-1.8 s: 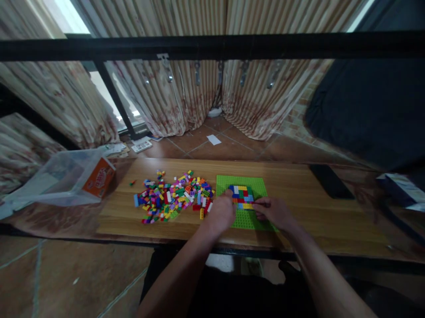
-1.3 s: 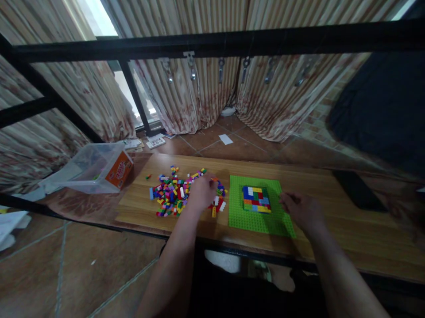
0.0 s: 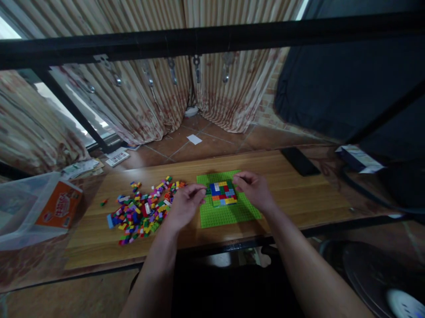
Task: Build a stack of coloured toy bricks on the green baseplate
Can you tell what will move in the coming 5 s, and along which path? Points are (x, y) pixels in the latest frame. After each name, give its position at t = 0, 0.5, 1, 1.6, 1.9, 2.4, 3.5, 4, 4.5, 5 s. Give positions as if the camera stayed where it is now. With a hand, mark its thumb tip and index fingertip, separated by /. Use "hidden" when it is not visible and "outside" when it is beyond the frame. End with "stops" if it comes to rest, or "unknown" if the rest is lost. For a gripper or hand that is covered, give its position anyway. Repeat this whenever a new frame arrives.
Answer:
green toy brick: (207, 191) (219, 189) (230, 193) (230, 195) (226, 193) (175, 179) (232, 193) (230, 199) stops
left hand: (207, 191)/(208, 191) (221, 193)/(223, 189) (225, 198)/(229, 193) (230, 200)/(233, 198) (223, 197)/(224, 194) (175, 183)/(172, 179) (224, 197)/(228, 196) (224, 198)/(227, 200) (228, 197)/(226, 200) (228, 197)/(228, 199)
right hand: (233, 178)/(232, 182) (224, 190)/(221, 189) (237, 196)/(238, 195) (233, 196)/(231, 200) (231, 189)/(230, 192) (191, 213)/(190, 216) (240, 195)/(236, 193) (236, 200)/(232, 198) stops

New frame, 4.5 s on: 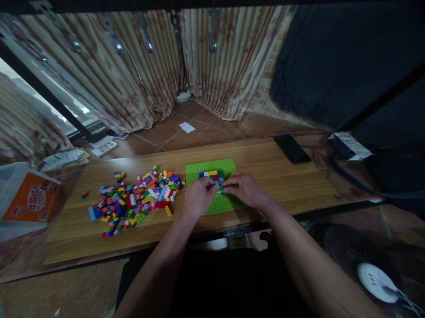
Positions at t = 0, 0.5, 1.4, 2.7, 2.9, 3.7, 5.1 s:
green baseplate with brick stack: (214, 185) (214, 185) (213, 186) (233, 186) (239, 190) (212, 185) (210, 187)
green toy brick: (220, 187) (220, 188) (236, 171) (236, 171) (236, 171) hidden hidden
left hand: (217, 186)/(215, 190) (216, 187)/(216, 189) (200, 177)/(199, 164) (234, 208)/(232, 194) (251, 227)/(250, 205) (203, 204)/(201, 206) (170, 195)/(171, 203)
right hand: (224, 190)/(220, 189) (224, 190)/(221, 187) (218, 199)/(224, 174) (243, 167)/(237, 158) (240, 166)/(233, 158) (216, 173)/(218, 171) (210, 194)/(205, 172)

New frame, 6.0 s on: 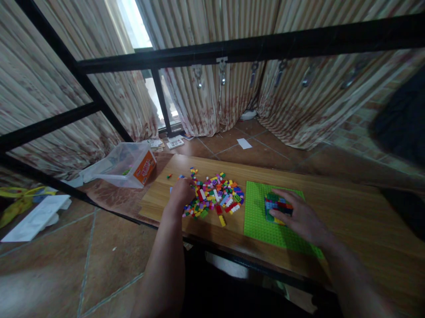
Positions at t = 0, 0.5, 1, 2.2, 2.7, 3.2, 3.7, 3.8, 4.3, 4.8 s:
small cluster of yellow, purple and lime bricks: hidden hidden hidden (259, 194) (261, 195) (262, 197) (261, 197) (261, 198) (263, 198) (265, 199)
left hand: (189, 192)/(195, 185) (193, 185)/(193, 187) (234, 186)/(234, 192) (265, 199)/(261, 199) (264, 198)/(264, 195) (266, 201)/(262, 200) (261, 193)/(260, 197) (259, 191)/(260, 195) (267, 196)/(264, 199) (270, 197)/(262, 203)
right hand: (272, 209)/(271, 192) (274, 207)/(272, 191) (268, 194)/(262, 192) (263, 193)/(262, 206) (270, 191)/(265, 200) (265, 192)/(266, 203) (268, 192)/(262, 197) (268, 190)/(261, 198) (266, 192)/(267, 203) (267, 191)/(267, 203)

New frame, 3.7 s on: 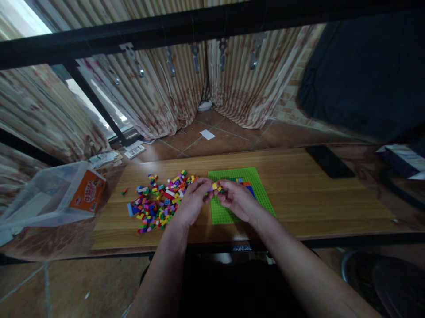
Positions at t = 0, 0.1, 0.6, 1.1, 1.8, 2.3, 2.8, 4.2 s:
small cluster of yellow, purple and lime bricks: (215, 187) (215, 188) (216, 188) (219, 189) (221, 189) (223, 196) hidden (213, 188)
left hand: (214, 184)/(215, 187) (212, 183)/(215, 186) (219, 185)/(219, 188) (221, 185)/(217, 192) (225, 191)/(224, 192) (209, 187)/(212, 178) (217, 192)/(215, 178) (219, 191)/(215, 189)
right hand: (219, 181)/(217, 187) (218, 179)/(216, 189) (216, 183)/(222, 191) (217, 181)/(222, 192) (217, 181)/(220, 189) (216, 185)/(217, 191) (213, 186)/(217, 197) (214, 184)/(217, 191)

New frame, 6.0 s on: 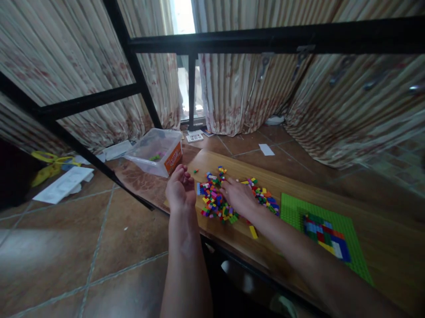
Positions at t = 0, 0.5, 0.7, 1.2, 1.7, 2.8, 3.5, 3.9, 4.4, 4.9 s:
small cluster of white, pink and blue bricks: hidden hidden hidden (209, 176) (258, 190) (276, 200) (271, 195) (274, 195) (276, 196) (270, 199)
left hand: (185, 170)/(181, 167) (181, 171)/(177, 167) (181, 171)/(177, 166) (196, 168)/(193, 165) (260, 192)/(260, 191) (261, 189)/(257, 188) (274, 191)/(271, 200) (276, 193)/(277, 197) (281, 192)/(278, 196) (265, 187)/(270, 190)
right hand: (221, 190)/(223, 192) (215, 188)/(212, 184) (206, 191)/(203, 186) (211, 178)/(207, 175) (262, 185)/(257, 189) (282, 190)/(276, 198) (275, 193)/(271, 192) (277, 194)/(274, 192) (282, 194)/(278, 192) (280, 197)/(276, 191)

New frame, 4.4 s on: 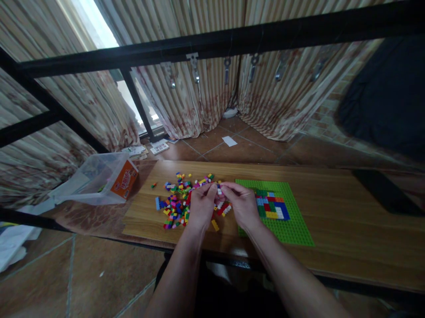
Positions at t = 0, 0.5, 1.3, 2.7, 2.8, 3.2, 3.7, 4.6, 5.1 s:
small cluster of white, pink and blue bricks: (219, 190) (216, 193) (223, 191) (211, 195) (212, 194) (218, 193) (225, 191) hidden hidden
left hand: (221, 185)/(222, 189) (211, 183)/(216, 185) (223, 188)/(225, 191) (211, 189)/(214, 185) unknown
right hand: (221, 187)/(221, 185) (220, 189)/(218, 185) (227, 189)/(227, 182) (215, 199)/(213, 196) (216, 198)/(213, 197) (224, 190)/(220, 193) (227, 187)/(222, 190) (226, 210)/(218, 211) (224, 196)/(218, 193)

